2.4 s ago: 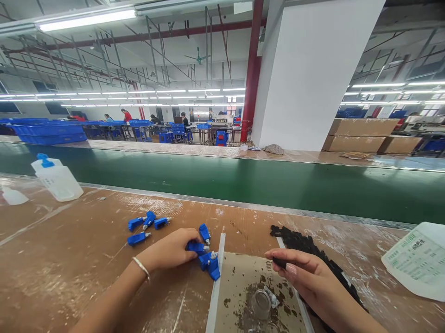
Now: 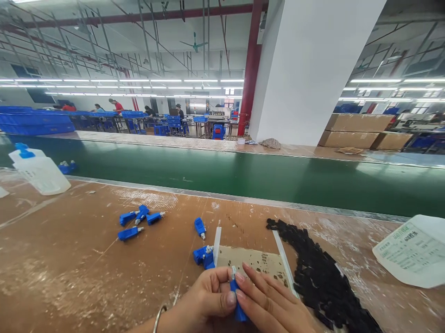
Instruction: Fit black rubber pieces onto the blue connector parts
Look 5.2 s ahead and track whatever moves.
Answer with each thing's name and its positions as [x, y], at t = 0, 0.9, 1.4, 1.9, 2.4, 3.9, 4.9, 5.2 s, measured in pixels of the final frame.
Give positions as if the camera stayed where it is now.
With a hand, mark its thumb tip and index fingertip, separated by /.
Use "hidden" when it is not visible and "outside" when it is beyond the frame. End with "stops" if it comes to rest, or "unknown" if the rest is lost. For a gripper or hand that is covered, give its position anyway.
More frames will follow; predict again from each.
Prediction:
blue connector: [238, 301] [155, 222] stops
blue connector: [200, 228] [199, 229] [203, 238] [205, 238] [205, 238] [231, 268] [249, 306] [245, 304]
black rubber piece: hidden hidden hidden [275, 251] [277, 250] [262, 292] [260, 305] [253, 297]
left hand: [239, 300]/[248, 289] [187, 231]/[205, 223] [199, 241]/[207, 237] [203, 241]/[207, 239] [203, 240]/[208, 239] [236, 275]/[237, 270] [245, 317]/[249, 297] [243, 312]/[248, 295]
right hand: [254, 328]/[236, 298] [286, 233]/[275, 237] [284, 233]/[277, 237] [274, 244]/[268, 246] [270, 248]/[265, 247] [267, 295]/[247, 283] [265, 309]/[256, 271] [261, 315]/[245, 300]

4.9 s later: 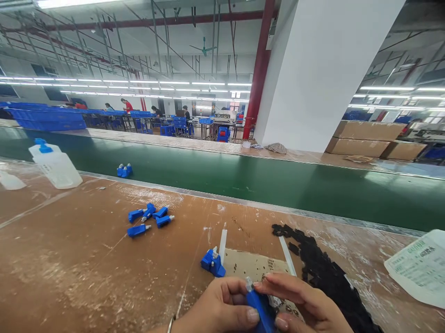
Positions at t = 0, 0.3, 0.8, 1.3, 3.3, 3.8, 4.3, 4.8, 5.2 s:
blue connector: [259, 310] [255, 308] [252, 291] hidden [172, 225] stops
blue connector: [218, 267] [218, 267] [218, 267] [218, 267] hidden [234, 268] [241, 272] [263, 318] [261, 317]
black rubber piece: [270, 310] [263, 301] [256, 288] hidden hidden hidden hidden hidden hidden
black rubber piece: hidden hidden hidden [294, 248] hidden [278, 290] [268, 298] [275, 315] [270, 314]
left hand: [256, 321]/[258, 301] [253, 316]/[256, 299] [252, 295]/[247, 284] [194, 226]/[196, 225] unknown
right hand: [274, 315]/[265, 276] [272, 320]/[257, 303] [273, 294]/[262, 255] [297, 248]/[294, 248] unknown

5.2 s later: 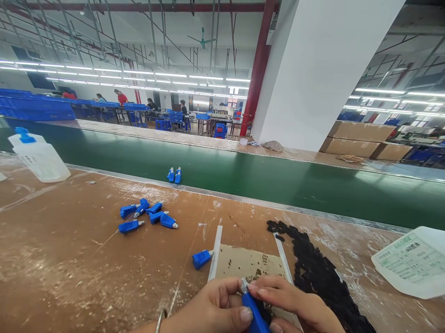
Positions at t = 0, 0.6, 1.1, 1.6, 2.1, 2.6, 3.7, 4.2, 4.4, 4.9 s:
blue connector: [254, 313] [227, 253] [154, 196] stops
blue connector: hidden hidden hidden hidden hidden [220, 239] [259, 308] [256, 309] [251, 309] [216, 237]
bunch of blue connectors: [175, 176] [175, 176] [175, 176] [199, 169] [225, 183] hidden hidden hidden hidden hidden
black rubber piece: [264, 310] [234, 254] hidden hidden hidden hidden hidden hidden hidden hidden
black rubber piece: hidden hidden hidden hidden hidden [281, 265] [272, 304] [264, 306] [236, 281] [192, 241]
left hand: [250, 314]/[258, 304] [227, 255]/[228, 251] [191, 221]/[200, 212] [200, 181]/[192, 171] [215, 200]/[219, 197] [215, 242]/[220, 225] [252, 316]/[250, 267] [248, 318]/[249, 276] [245, 312]/[243, 275] [212, 241]/[215, 225]

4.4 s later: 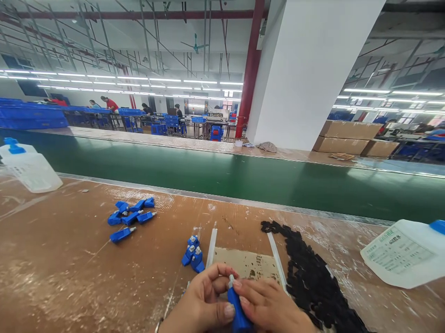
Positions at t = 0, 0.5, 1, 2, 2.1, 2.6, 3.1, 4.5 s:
blue connector: [238, 309] [206, 241] [152, 220] stops
blue connector: [197, 263] [197, 263] [197, 263] [201, 262] [201, 261] [216, 259] [226, 284] [230, 290]
black rubber piece: [225, 283] [183, 246] [159, 224] stops
black rubber piece: hidden hidden hidden hidden hidden [266, 293] [255, 296] [255, 297]
left hand: [233, 313]/[234, 277] [204, 245]/[207, 229] [188, 230]/[195, 225] [205, 268]/[203, 255] [206, 266]/[203, 255] [212, 268]/[218, 258] [235, 292]/[232, 283] [236, 291]/[233, 276]
right hand: [250, 321]/[234, 303] [272, 277]/[261, 260] [301, 290]/[287, 293] [287, 293]/[280, 302] [289, 294]/[278, 300] [272, 301]/[256, 295] [263, 300]/[245, 288] [263, 299]/[245, 291]

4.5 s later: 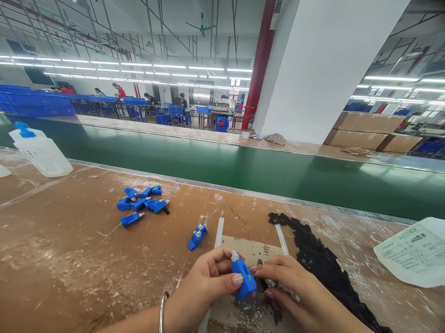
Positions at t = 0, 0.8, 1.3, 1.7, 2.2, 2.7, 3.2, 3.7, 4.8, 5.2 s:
blue connector: [243, 277] [258, 303] [255, 305] [244, 294] [199, 249] [162, 213] stops
blue connector: [195, 240] [195, 240] [195, 240] [195, 240] [195, 240] [202, 237] [224, 248] [242, 272] [251, 311] [249, 313]
black rubber piece: [264, 284] [272, 296] [264, 300] hidden hidden hidden hidden hidden hidden hidden
black rubber piece: hidden hidden hidden hidden hidden [298, 269] [291, 263] [267, 285] [268, 296] [258, 305]
left hand: [249, 278]/[243, 264] [254, 313]/[256, 272] [252, 313]/[255, 273] [246, 301]/[251, 264] [170, 221]/[181, 207] [202, 238]/[207, 231] [224, 253]/[226, 246] [249, 281]/[244, 279] [229, 293]/[253, 290] [235, 296]/[255, 276]
right hand: [272, 287]/[254, 278] [279, 301]/[268, 285] [271, 310]/[256, 294] [262, 318]/[246, 291] [295, 259]/[290, 268] [304, 268]/[293, 274] [295, 262]/[282, 255] [275, 289]/[255, 280] [272, 306]/[259, 280] [269, 316]/[260, 301]

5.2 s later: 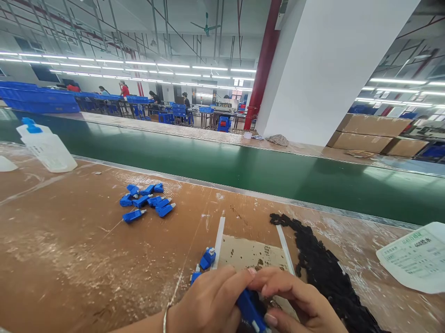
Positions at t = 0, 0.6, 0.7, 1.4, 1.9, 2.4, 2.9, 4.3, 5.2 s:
blue connector: [195, 277] [195, 277] [195, 277] [195, 277] [195, 277] [195, 277] hidden hidden [194, 292]
blue connector: [250, 311] [244, 304] [243, 297] [176, 206] stops
blue connector: [207, 259] [207, 259] [207, 259] [207, 259] [211, 250] [214, 245] [250, 289] [243, 289] [167, 210]
black rubber piece: hidden hidden hidden [300, 269] [285, 267] [266, 286] [274, 283] hidden hidden
left hand: [236, 294]/[256, 275] [224, 289]/[244, 261] [224, 279]/[247, 261] [217, 246]/[214, 235] [213, 257]/[217, 254] [211, 250]/[225, 235] [247, 299]/[246, 258] [247, 297]/[243, 254] [185, 321]/[211, 298]
right hand: [269, 314]/[261, 300] [255, 314]/[237, 290] [259, 330]/[243, 283] [309, 273]/[295, 274] [284, 270]/[272, 268] [273, 284]/[252, 274] [279, 291]/[270, 268] [256, 311]/[242, 279] [296, 270]/[283, 274]

